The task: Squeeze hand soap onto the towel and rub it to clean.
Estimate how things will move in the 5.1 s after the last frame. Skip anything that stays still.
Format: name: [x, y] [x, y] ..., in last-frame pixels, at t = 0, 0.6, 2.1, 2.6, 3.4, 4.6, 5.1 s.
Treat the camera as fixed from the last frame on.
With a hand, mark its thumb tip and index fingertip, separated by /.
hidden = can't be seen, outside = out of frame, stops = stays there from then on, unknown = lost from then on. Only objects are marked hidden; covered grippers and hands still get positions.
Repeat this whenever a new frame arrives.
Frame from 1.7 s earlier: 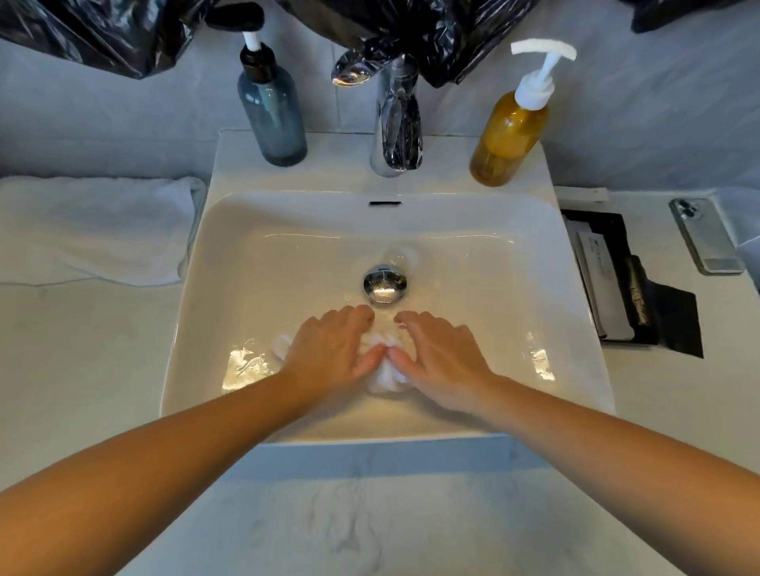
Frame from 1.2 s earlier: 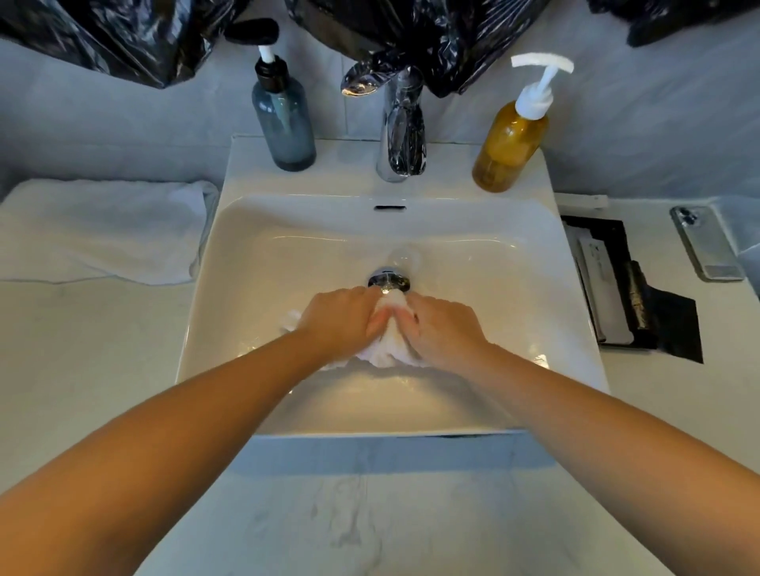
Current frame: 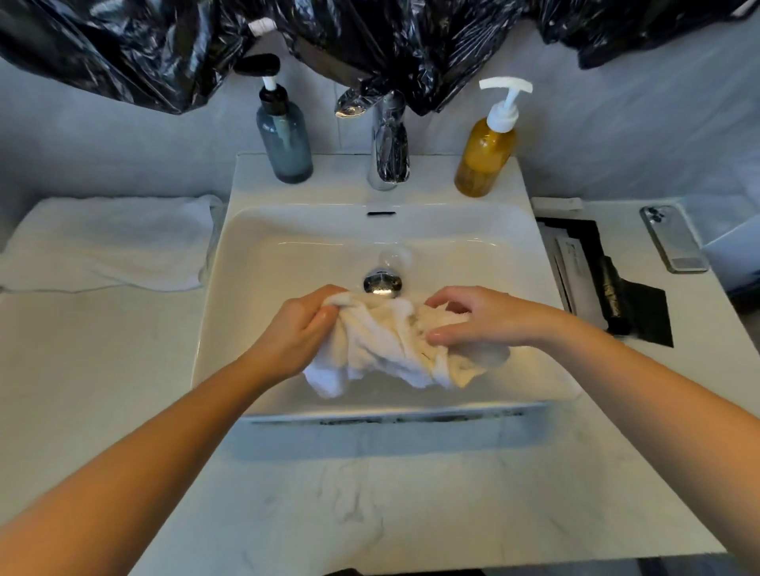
wet white towel: [392, 342] [387, 345] [387, 334] [399, 344] [378, 339] [393, 364] [381, 347]
left hand: [335, 301]/[360, 300] [368, 271]/[393, 294] [361, 291]/[374, 286] [392, 273]/[403, 309] [373, 225]/[388, 262] [393, 281]/[403, 308] [380, 256]/[383, 286]
right hand: [422, 335]/[418, 310] [400, 271]/[386, 287] [432, 316]/[409, 291] [429, 250]/[418, 290] [405, 237]/[379, 274] [416, 274]/[409, 295] [403, 268]/[389, 292]

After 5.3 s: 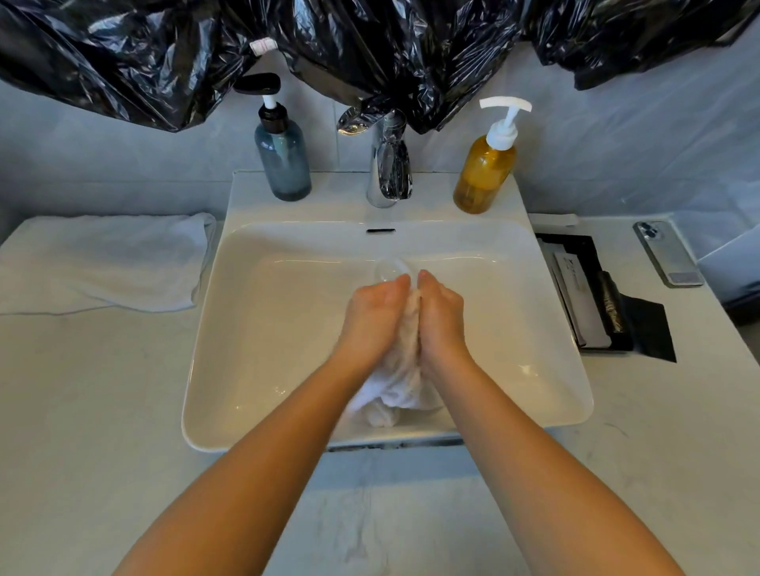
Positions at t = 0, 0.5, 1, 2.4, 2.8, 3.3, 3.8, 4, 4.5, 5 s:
wet white towel: [399, 362] [406, 352] [412, 368] [386, 364] [401, 332] [401, 342] [389, 359] [394, 339] [405, 356] [398, 357]
left hand: [405, 279]/[414, 310] [404, 275]/[403, 304] [410, 247]/[415, 287] [373, 382]/[362, 324] [376, 271]/[389, 263] [392, 298]/[388, 322] [361, 337]/[366, 330] [367, 312]/[380, 294] [398, 293]/[393, 332] [391, 295]/[396, 329]
right hand: [424, 274]/[412, 293] [421, 244]/[418, 277] [415, 264]/[407, 280] [389, 375]/[394, 317] [405, 290]/[403, 291] [431, 269]/[418, 300] [403, 343]/[406, 314] [421, 301]/[417, 305] [421, 281]/[409, 310] [413, 285]/[411, 316]

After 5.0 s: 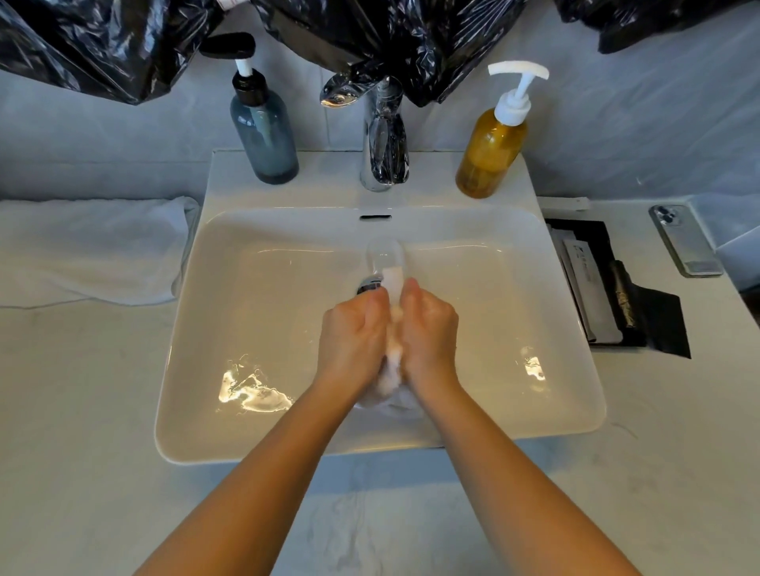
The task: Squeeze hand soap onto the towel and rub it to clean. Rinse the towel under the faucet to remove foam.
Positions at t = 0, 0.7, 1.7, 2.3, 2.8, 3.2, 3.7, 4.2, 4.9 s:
wet white towel: [392, 362] [394, 378] [386, 367] [386, 367] [386, 367] [386, 367] [386, 367] [407, 377] [390, 359]
chrome faucet lever: [349, 88] [349, 88] [349, 88] [358, 59] [370, 64] stops
left hand: [384, 292]/[389, 331] [391, 298]/[395, 320] [338, 322]/[323, 301] [339, 320]/[323, 302] [338, 322]/[324, 304] [341, 322]/[323, 307] [400, 252]/[394, 279] [405, 351]/[387, 345] [394, 285]/[398, 286]
right hand: [409, 280]/[407, 317] [413, 302]/[403, 340] [348, 110]/[344, 46] [345, 53]/[360, 56] [389, 254]/[375, 258] [367, 261]/[371, 252] [407, 308]/[416, 334] [423, 303]/[440, 325] [453, 267]/[451, 255]

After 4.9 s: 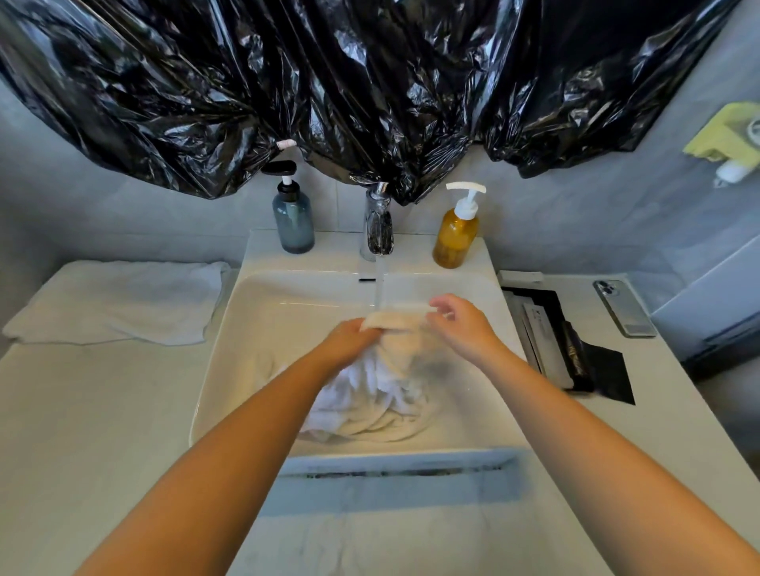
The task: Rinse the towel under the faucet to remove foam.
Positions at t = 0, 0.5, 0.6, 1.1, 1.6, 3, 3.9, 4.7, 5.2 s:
wet white towel: [378, 380] [314, 366] [317, 369] [411, 378] [410, 394] [392, 364] [404, 383] [397, 341] [388, 344]
left hand: [383, 327]/[386, 330] [295, 325]/[304, 321] [292, 325]/[298, 316] [348, 374]/[329, 386] [363, 375]/[363, 351] [321, 341]/[323, 323] [352, 400]/[347, 366] [380, 300]/[376, 313] [358, 281]/[359, 288]
right hand: [427, 315]/[426, 307] [319, 403]/[348, 368] [349, 394]/[357, 362] [426, 392]/[429, 347] [404, 384]/[418, 378] [408, 346]/[406, 330] [387, 367]/[390, 363] [399, 292]/[388, 303] [379, 296]/[369, 309]

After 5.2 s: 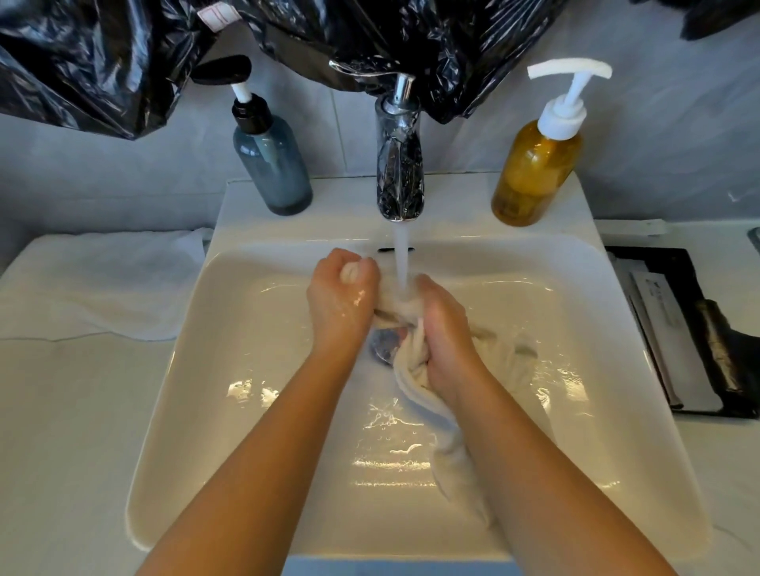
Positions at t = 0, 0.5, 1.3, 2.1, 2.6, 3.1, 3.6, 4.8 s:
wet white towel: [418, 362] [423, 363] [434, 370] [445, 386] [450, 372] [444, 387] [435, 384] [450, 343]
left hand: [371, 258]/[372, 269] [388, 263]/[394, 277] [330, 233]/[326, 250] [375, 240]/[373, 255] [342, 222]/[345, 249] [426, 284]/[426, 299] [422, 306]/[420, 319] [403, 284]/[423, 292]
right hand: [406, 276]/[393, 294] [429, 281]/[407, 294] [421, 366]/[419, 330] [378, 334]/[397, 267] [407, 333]/[401, 317] [439, 265]/[405, 285] [427, 274]/[396, 289] [472, 271]/[448, 276]

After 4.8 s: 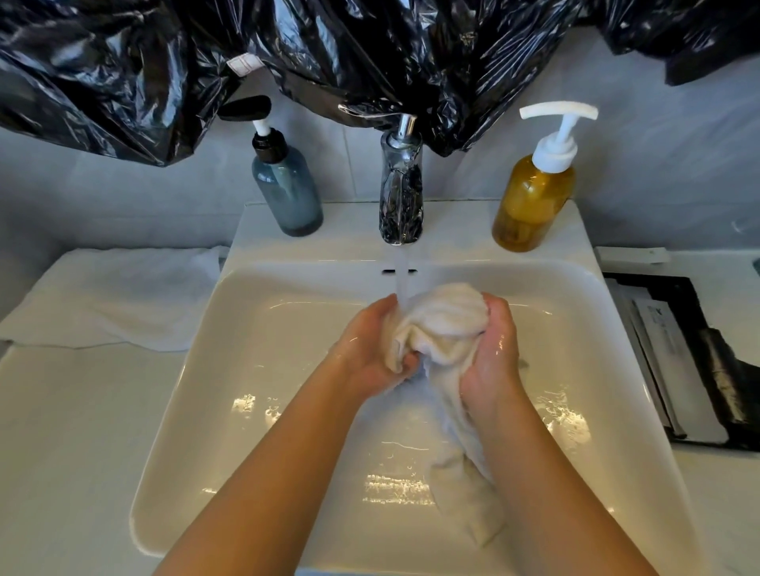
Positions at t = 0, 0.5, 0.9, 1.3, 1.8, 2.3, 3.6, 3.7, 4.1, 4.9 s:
wet white towel: [449, 362] [415, 374] [427, 367] [420, 361] [431, 338] [414, 370] [418, 401] [423, 393] [416, 382] [433, 397]
left hand: [405, 304]/[424, 313] [387, 303]/[391, 328] [377, 315]/[377, 272] [391, 296]/[390, 282] [342, 366]/[354, 332] [367, 282]/[405, 311] [405, 337]/[416, 345] [402, 335]/[414, 345] [409, 292]/[423, 315] [411, 308]/[428, 314]
right hand: [471, 293]/[448, 297] [410, 294]/[400, 299] [425, 291]/[415, 310] [398, 324]/[398, 294] [436, 341]/[436, 294] [436, 319]/[424, 304] [455, 257]/[458, 269] [463, 254]/[465, 263] [390, 278]/[397, 306] [430, 273]/[433, 295]

